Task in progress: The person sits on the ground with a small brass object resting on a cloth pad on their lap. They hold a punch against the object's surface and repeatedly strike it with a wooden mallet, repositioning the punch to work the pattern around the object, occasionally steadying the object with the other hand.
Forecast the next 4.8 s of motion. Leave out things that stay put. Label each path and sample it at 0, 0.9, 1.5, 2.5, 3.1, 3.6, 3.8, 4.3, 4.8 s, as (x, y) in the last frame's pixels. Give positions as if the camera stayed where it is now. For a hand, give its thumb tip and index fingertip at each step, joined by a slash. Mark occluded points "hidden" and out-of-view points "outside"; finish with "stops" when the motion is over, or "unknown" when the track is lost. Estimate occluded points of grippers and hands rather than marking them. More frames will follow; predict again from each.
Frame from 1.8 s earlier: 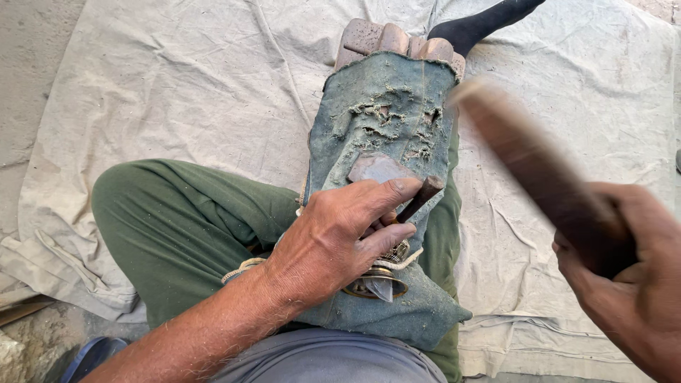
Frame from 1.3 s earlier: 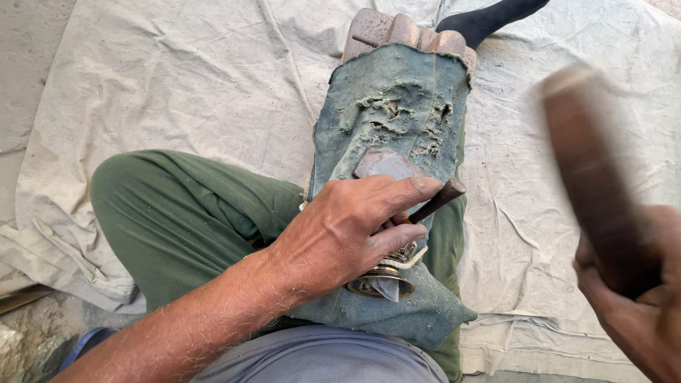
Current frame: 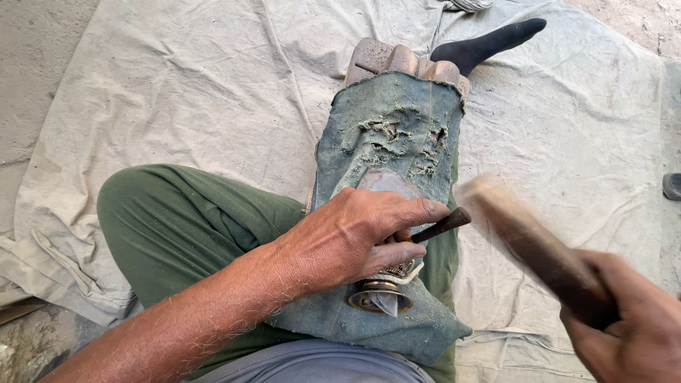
dark wooden mallet: (541, 253) (496, 254) (512, 201) (542, 213) (609, 183) (538, 209) (475, 224) (509, 166) (521, 146)
dark metal punch: (438, 228) (427, 206) (397, 200) (411, 184) (410, 178) (409, 172) (374, 156) stops
left hand: (422, 255)/(447, 206) (425, 237)/(434, 188) (392, 233)/(404, 180) (398, 218)/(415, 163) (395, 211)/(418, 154) (395, 199)/(419, 144) (378, 192)/(379, 137) (375, 190)/(369, 135) (370, 191)/(373, 135)
right hand: (553, 288)/(572, 260) (534, 310)/(534, 268) (554, 250)/(562, 203) (565, 254)/(570, 215) (574, 252)/(587, 224) (552, 252)/(569, 216) (533, 279)/(533, 227) (571, 193)/(573, 149) (556, 201)/(572, 153)

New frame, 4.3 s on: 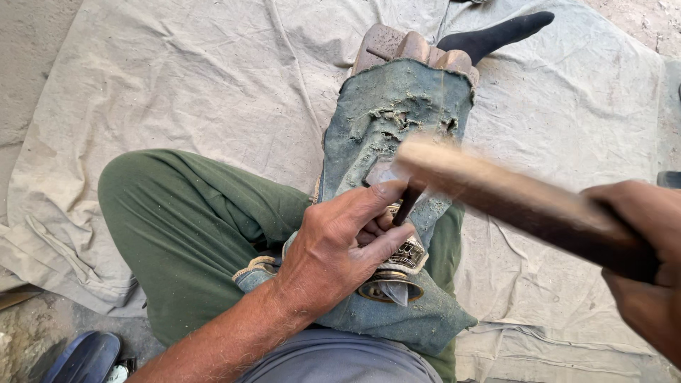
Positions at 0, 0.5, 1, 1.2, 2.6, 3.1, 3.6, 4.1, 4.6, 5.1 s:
dark wooden mallet: (529, 207) (542, 190) (583, 169) (623, 153) (534, 224) (614, 212) (593, 293) (540, 228) hidden hidden
dark metal punch: (406, 204) (404, 205) (407, 204) (408, 205) (408, 208) (410, 204) (412, 202) (395, 191) (358, 165) (322, 167)
small engraved brass vase: (397, 255) (397, 255) (397, 255) (397, 255) (397, 255) (397, 255) (397, 255) (397, 255) (366, 228) (353, 217)
left hand: (407, 237)/(404, 184) (404, 239)/(409, 187) (403, 236)/(411, 185) (400, 238)/(411, 188) (397, 237)/(417, 189) (402, 235)/(411, 193) (402, 232)/(413, 185) (402, 224)/(403, 170) (385, 194)/(374, 165) (352, 179)/(340, 162)
right hand: (588, 239)/(593, 199) (574, 247)/(593, 204) (575, 258)/(580, 215) (577, 254)/(589, 215) (560, 281)/(572, 248) (544, 281)/(566, 251) (571, 242)/(585, 249) (504, 274)/(526, 251) (387, 296)/(400, 276) (365, 255)/(377, 245)

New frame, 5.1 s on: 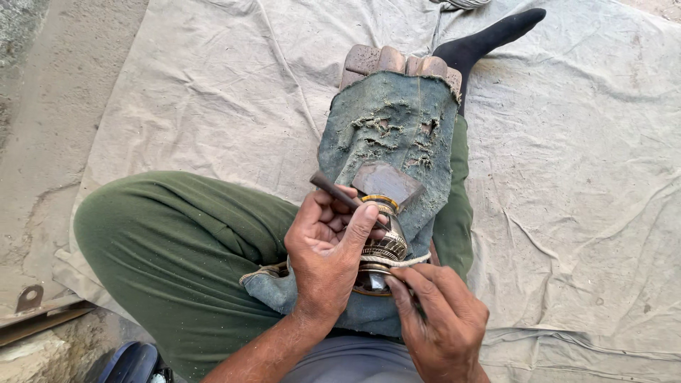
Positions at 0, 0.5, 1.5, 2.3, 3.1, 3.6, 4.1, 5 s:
dark wooden mallet: hidden hidden (555, 330) (518, 302) (545, 309) (536, 324) (584, 339) (550, 329)
dark metal punch: (343, 197) (343, 202) (443, 253) (448, 249) (452, 256) (455, 266) (459, 267) (460, 269)
small engraved brass vase: (379, 243) (377, 248) hidden (378, 283) stops
left hand: (373, 206)/(360, 191) (371, 216)/(361, 200) (397, 261)/(446, 245) (417, 263)/(453, 238) (419, 277)/(467, 249) (422, 284)/(475, 255) (426, 286)/(474, 262) (425, 278)/(473, 259)
right hand: (393, 281)/(404, 270) (411, 297)/(412, 286) (479, 341)/(500, 331) (499, 348)/(519, 329) (486, 345)/(507, 340) (491, 364)/(510, 357) (492, 364)/(512, 358) (478, 366)/(500, 371)

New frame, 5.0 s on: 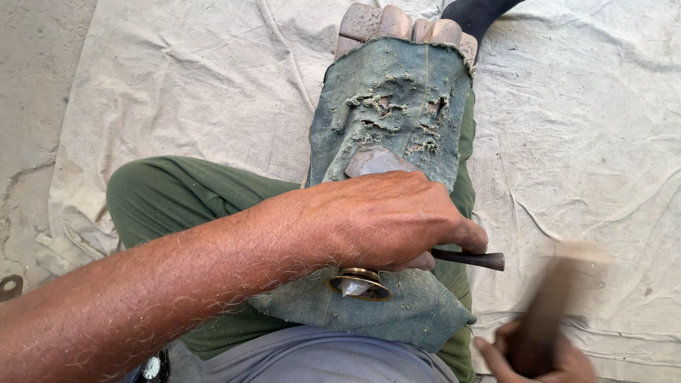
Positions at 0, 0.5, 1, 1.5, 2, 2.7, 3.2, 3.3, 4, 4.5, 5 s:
dark wooden mallet: (553, 309) (601, 312) (549, 244) (613, 242) (640, 267) (588, 276) (578, 273) (644, 291) (615, 232) (609, 199) (680, 193)
dark metal punch: (464, 259) (437, 208) (450, 223) (461, 227) (466, 232) (469, 239) (474, 244) (476, 245) (437, 192) (452, 209) (466, 216)
left hand: (424, 269)/(478, 248) (424, 238)/(441, 194) (423, 253)/(459, 211) (427, 256)/(472, 215) (432, 261)/(481, 221) (438, 266)/(496, 224) (439, 269)/(494, 233) (439, 269)/(494, 233) (429, 232)/(442, 183) (433, 239)/(461, 189) (443, 246)/(473, 197)
right hand: (477, 344)/(499, 349) (538, 308)/(558, 290) (539, 295)/(556, 263) (551, 300)/(565, 279) (543, 305)/(564, 277) (545, 316)/(563, 299) (540, 316)/(562, 295) (540, 310)/(567, 295) (558, 297)/(575, 276) (588, 271)/(609, 236) (577, 264)/(603, 227)

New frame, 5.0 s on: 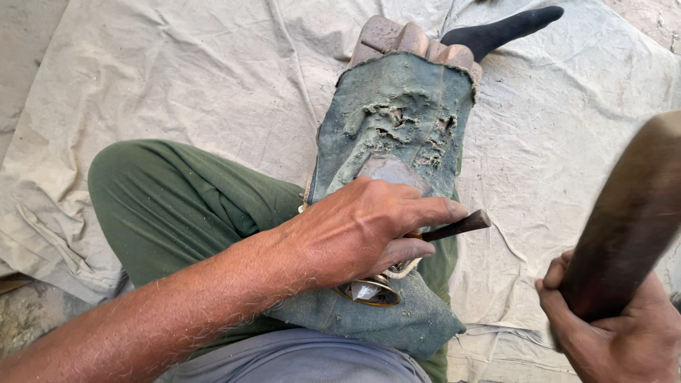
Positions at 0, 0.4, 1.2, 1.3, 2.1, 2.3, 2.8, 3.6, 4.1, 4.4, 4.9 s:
dark wooden mallet: (628, 223) (640, 261) (608, 279) (648, 301) (625, 292) (578, 294) (644, 259) (563, 210) (640, 225) (538, 259) (564, 254)
dark metal punch: (453, 228) (463, 235) (476, 244) (477, 244) (483, 251) (484, 253) (441, 202) (442, 218) (443, 222) (443, 226) (446, 229)
left hand: (429, 255)/(461, 210) (435, 263)/(474, 219) (441, 272)/(494, 232) (443, 271)/(495, 232) (448, 276)/(501, 238) (449, 277)/(499, 242) (428, 239)/(445, 190) (425, 251)/(447, 202) (423, 253)/(454, 203) (423, 256)/(453, 206) (422, 257)/(455, 215)
right hand: (539, 280)/(563, 248) (555, 308)/(576, 288) (557, 320)/(582, 298) (555, 318)/(581, 299) (558, 333)/(583, 312) (557, 335)/(579, 309) (559, 307)/(583, 285) (554, 273)/(576, 244) (574, 297)/(579, 264) (555, 301)/(572, 278) (561, 301)/(584, 272)

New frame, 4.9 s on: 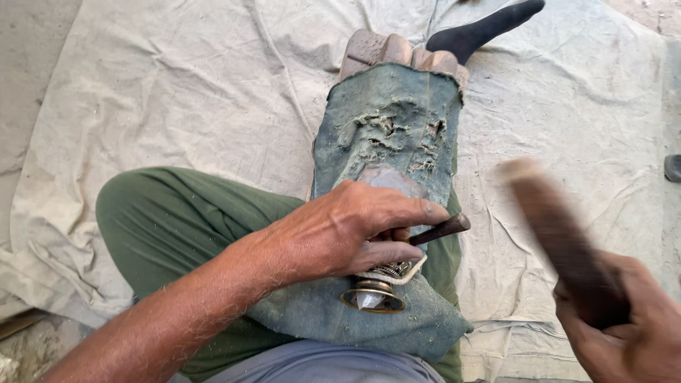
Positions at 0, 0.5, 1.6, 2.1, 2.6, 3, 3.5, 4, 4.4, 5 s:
dark wooden mallet: (564, 245) (636, 249) (530, 247) (521, 196) (522, 191) (530, 217) (547, 202) (655, 188) (595, 216) (558, 240)
dark metal punch: (437, 231) (441, 234) (388, 197) (396, 205) (405, 212) (415, 215) (421, 216) (425, 214) (427, 217) (429, 220)
left hand: (416, 261)/(445, 216) (422, 264)/(455, 220) (393, 235)/(389, 193) (397, 236)/(396, 185) (401, 245)/(412, 190) (409, 248)/(420, 199) (411, 250)/(428, 200) (414, 247)/(436, 196) (414, 249)/(438, 199) (415, 245)/(441, 200)
right hand: (565, 293)/(586, 261) (566, 307)/(588, 285) (518, 306)/(528, 269) (582, 241)/(583, 195) (593, 252)/(580, 206) (590, 257)/(590, 216) (580, 265)/(588, 221) (594, 270)/(606, 235) (598, 270)/(607, 235) (588, 277)/(605, 251)

